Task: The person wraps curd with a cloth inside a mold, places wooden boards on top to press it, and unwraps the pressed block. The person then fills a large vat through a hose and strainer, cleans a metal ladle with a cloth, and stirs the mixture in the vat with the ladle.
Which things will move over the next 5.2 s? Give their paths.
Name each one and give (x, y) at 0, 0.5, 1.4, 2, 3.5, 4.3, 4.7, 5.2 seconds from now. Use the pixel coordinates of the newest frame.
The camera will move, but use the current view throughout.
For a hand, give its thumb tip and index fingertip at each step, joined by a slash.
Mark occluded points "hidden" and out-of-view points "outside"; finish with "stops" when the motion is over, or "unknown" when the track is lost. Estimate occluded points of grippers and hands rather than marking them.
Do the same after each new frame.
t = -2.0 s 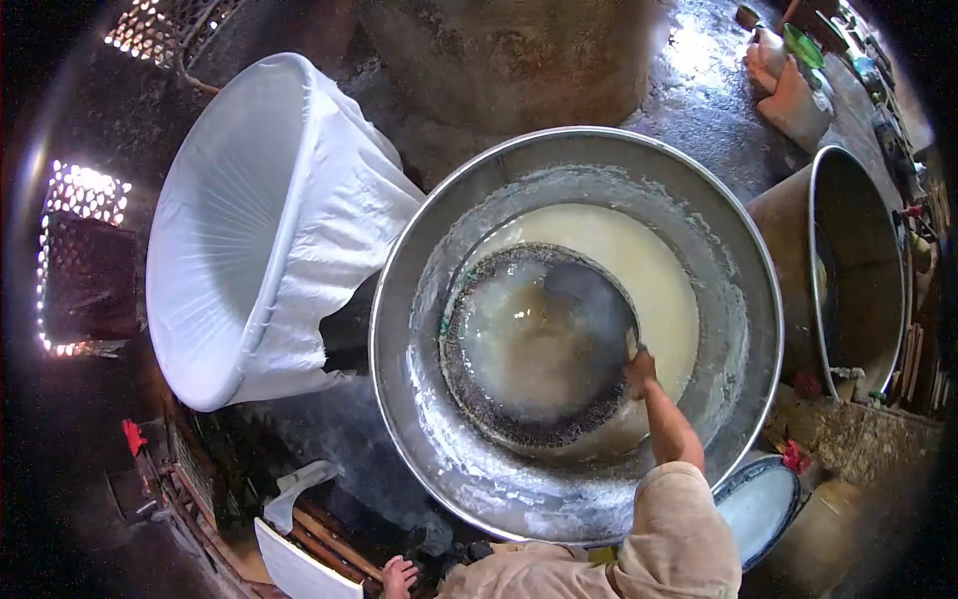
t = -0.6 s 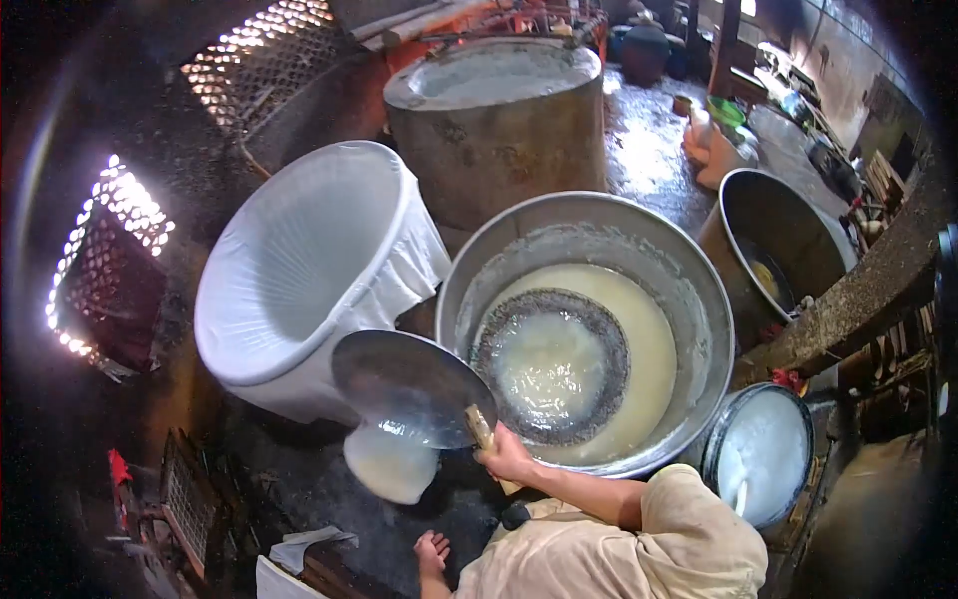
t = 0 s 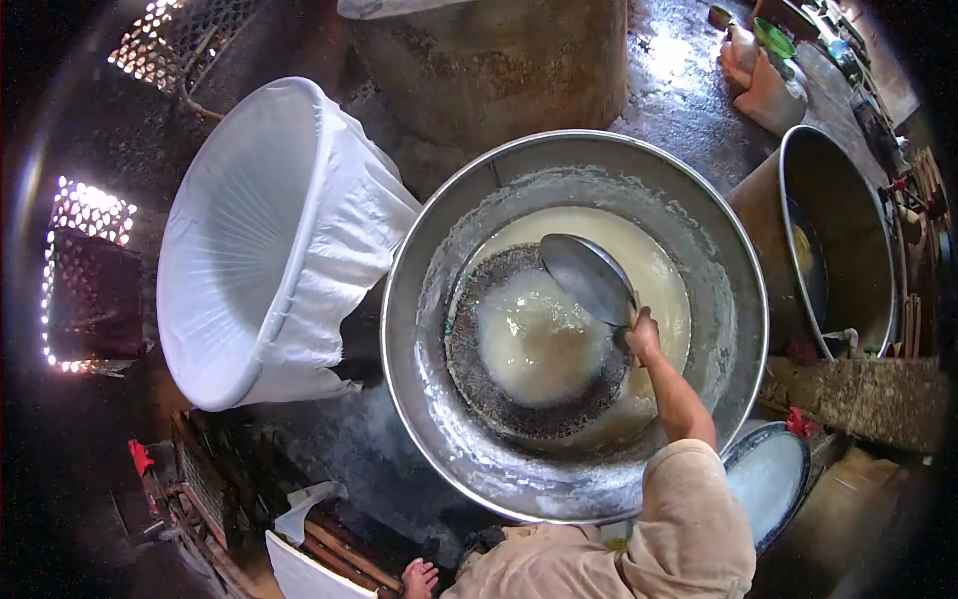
metal ladle with wooden handle: (588, 280) (530, 357) (342, 478) (320, 530) (470, 530) (428, 567) (418, 565) (446, 571)
red cleaning cloth: (799, 424) (799, 424) (799, 424) (799, 424) (509, 571) (347, 587) outside outside
left hand: (417, 563)/(420, 560) (414, 568)/(416, 562) (386, 554)/(391, 539) (371, 552)/(393, 536) (499, 579)/(492, 559) outside/(442, 585) outside/(440, 585) outside/(449, 585)
right hand: (629, 332)/(637, 320) (533, 418)/(536, 422) (406, 530)/(412, 527) (384, 594)/(389, 587) (530, 567)/(558, 549) (376, 586)/(348, 590) (391, 596)/outside outside

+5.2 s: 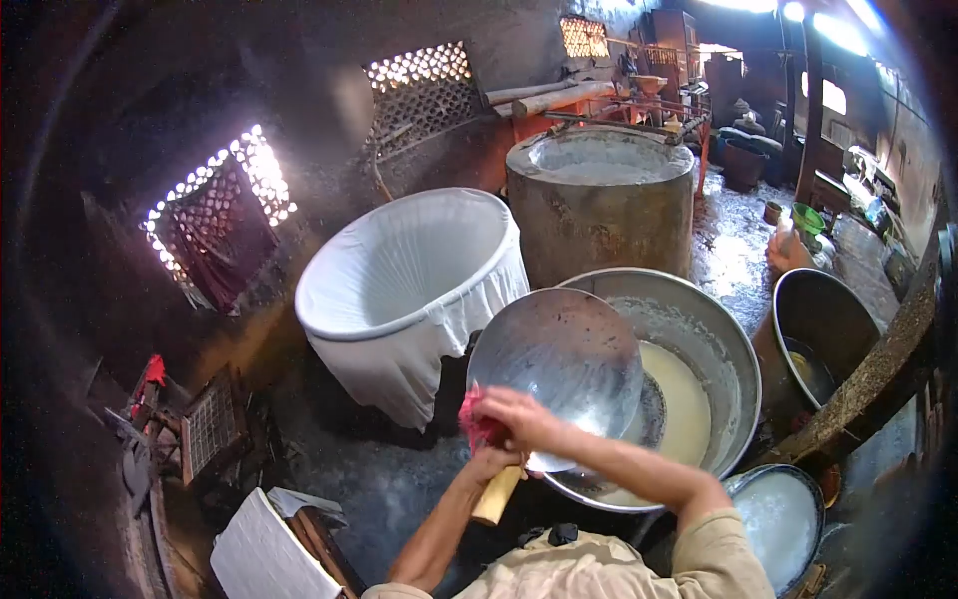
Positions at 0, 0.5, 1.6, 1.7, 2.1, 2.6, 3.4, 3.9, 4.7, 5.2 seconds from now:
metal ladle with wooden handle: (555, 374) (550, 401) (503, 366) (523, 374) (508, 356) (496, 328) (506, 325) (489, 326) (515, 343) (533, 399)
red cleaning cloth: (477, 418) (513, 321) (551, 372) (564, 334) (523, 338) (597, 346) (517, 356) (554, 343) (591, 316) (552, 321)
left hand: (528, 455)/(532, 433) (519, 461)/(525, 450) (498, 440)/(494, 427) (506, 448)/(503, 437) (505, 438)/(506, 427) (481, 411)/(472, 389) (496, 406)/(486, 406) (495, 411)/(488, 410) (462, 429)/(455, 418) (452, 411)/(448, 407)
right hand: (498, 409)/(480, 396) (520, 343)/(508, 326) (552, 384)/(544, 366) (562, 353)/(557, 331) (527, 357)/(521, 341) (603, 350)/(598, 332) (517, 373)/(520, 348) (553, 344)/(561, 326) (584, 289)/(577, 279) (547, 325)/(541, 324)

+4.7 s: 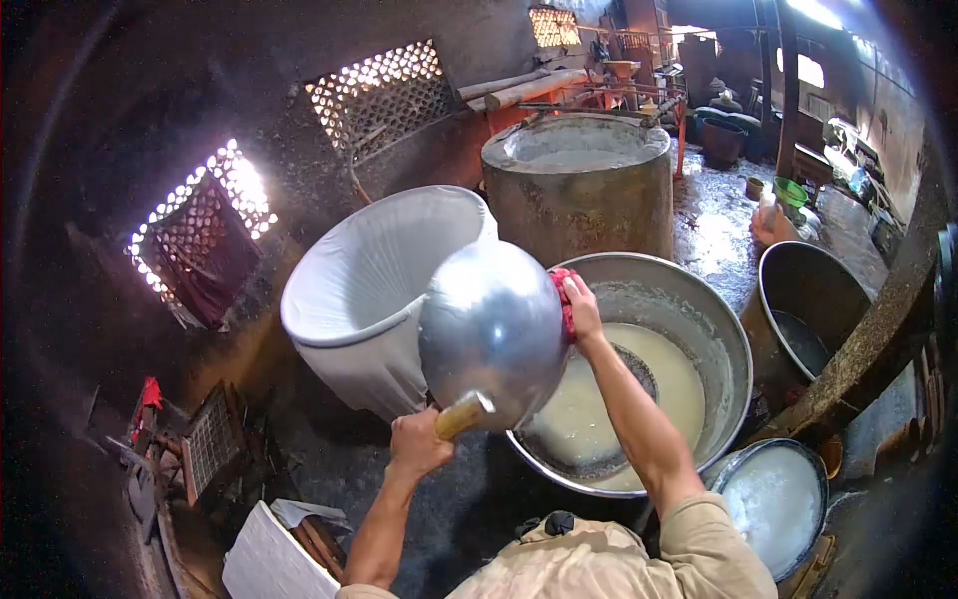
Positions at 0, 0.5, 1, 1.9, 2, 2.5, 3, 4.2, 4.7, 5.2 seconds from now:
metal ladle with wooden handle: (493, 335) (513, 390) (511, 409) (478, 329) (478, 328) (525, 373) (530, 351) (490, 315) (442, 302) (388, 343)
red cleaning cloth: (564, 302) (513, 308) (525, 338) (572, 357) (582, 349) (451, 364) (596, 338) (807, 483) (803, 444) (803, 444)
left hand: (446, 426)/(439, 414) (434, 407)/(429, 404) (431, 402)/(428, 398) (475, 431)/(456, 413) (421, 411)/(421, 392) (458, 370)/(456, 384) (454, 363)/(459, 370) (417, 347)/(421, 338) (365, 342)/(364, 332) (318, 397)/(330, 391)
right hand: (559, 276)/(551, 267) (520, 315)/(515, 314) (522, 332)/(531, 341) (580, 337)/(549, 323) (588, 329)/(556, 317) (470, 348)/(486, 342) (615, 327)/(611, 319) (827, 470)/(829, 467) (830, 447)/(836, 441) (782, 422)/(788, 416)

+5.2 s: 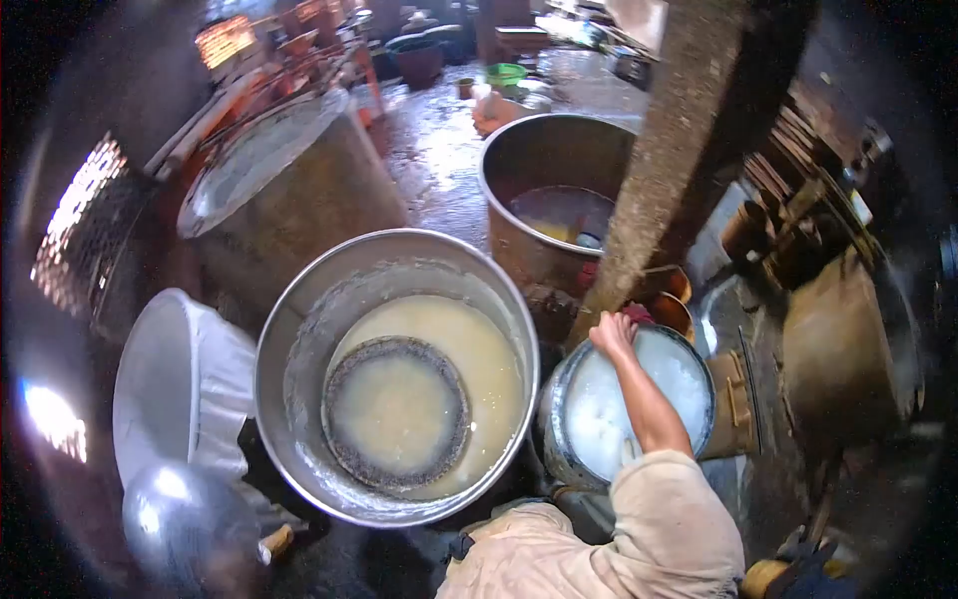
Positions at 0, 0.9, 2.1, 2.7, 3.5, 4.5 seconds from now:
metal ladle with wooden handle: (192, 532) (205, 528) (393, 367) (360, 427) (574, 387) (376, 342)
left hand: outside outside/(213, 593) (336, 584)/(340, 587) outside (341, 555)/(347, 558) (354, 595)/(358, 597)
right hand: (584, 330)/(588, 317) (266, 525)/(260, 511) (428, 365)/(427, 352) (380, 479)/(386, 477) (525, 437)/(529, 445) (418, 348)/(424, 336)

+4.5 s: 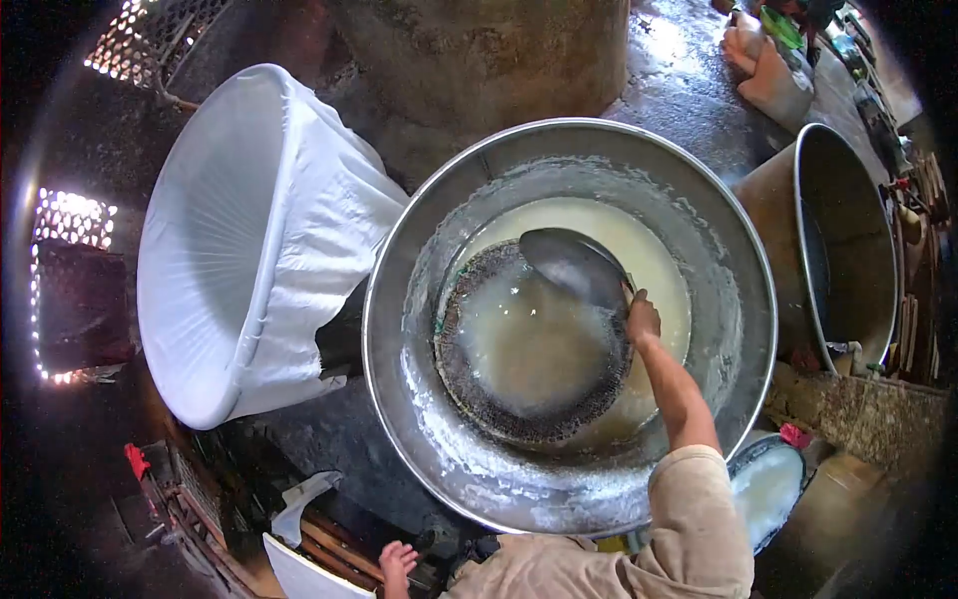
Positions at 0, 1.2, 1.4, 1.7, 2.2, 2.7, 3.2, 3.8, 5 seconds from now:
metal ladle with wooden handle: (575, 268) (705, 459) (756, 517) (785, 577) (642, 403) (578, 270) (528, 360) (670, 424) (378, 515)
left hand: (398, 546)/(399, 543) (416, 471)/(422, 468) (413, 476)/(419, 474) (402, 475)/(407, 472) (414, 478)/(416, 474) (407, 552)/(408, 550) (418, 573)/(423, 569) (433, 476)/(435, 471) (405, 509)/(410, 504)
right hand: (627, 317)/(641, 305) (640, 527)/(639, 528) (683, 551)/(679, 556) (741, 585)/(736, 589) (581, 497)/(584, 493) (631, 318)/(645, 300) (537, 421)/(538, 425) (613, 504)/(615, 502) (479, 549)/(496, 542)

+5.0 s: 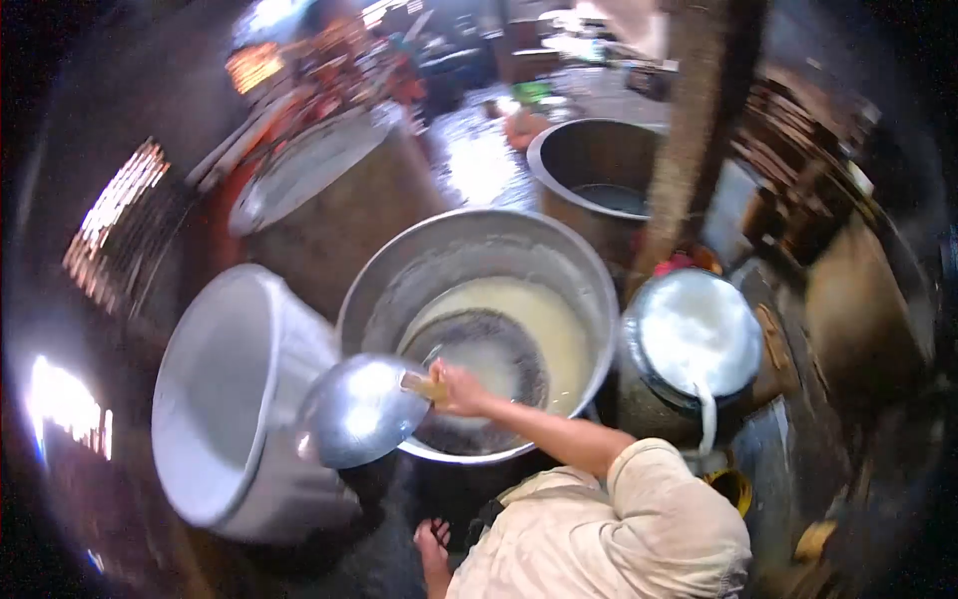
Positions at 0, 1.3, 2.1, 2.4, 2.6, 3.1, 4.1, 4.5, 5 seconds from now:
metal ladle with wooden handle: (364, 409) (390, 440) stops
round woven strainer basket: (473, 377) (473, 377) (470, 377) (467, 372) (473, 380) (477, 387) (485, 372) (503, 368) (496, 314)
left hand: (429, 522)/(432, 519) (447, 419)/(454, 419) (436, 412)/(424, 421) (406, 378)/(394, 380) (407, 388)/(394, 387) (409, 401)/(413, 397) (414, 395)/(407, 405) (441, 420)/(439, 432) (463, 403)/(472, 403)
right hand: (433, 402)/(433, 380) (509, 352)/(507, 352) (525, 327)/(530, 321) (537, 350)/(543, 344) (544, 369)/(551, 364) (543, 372)/(548, 372) (554, 326)/(551, 325) (546, 295)/(546, 291) (508, 220)/(504, 211)

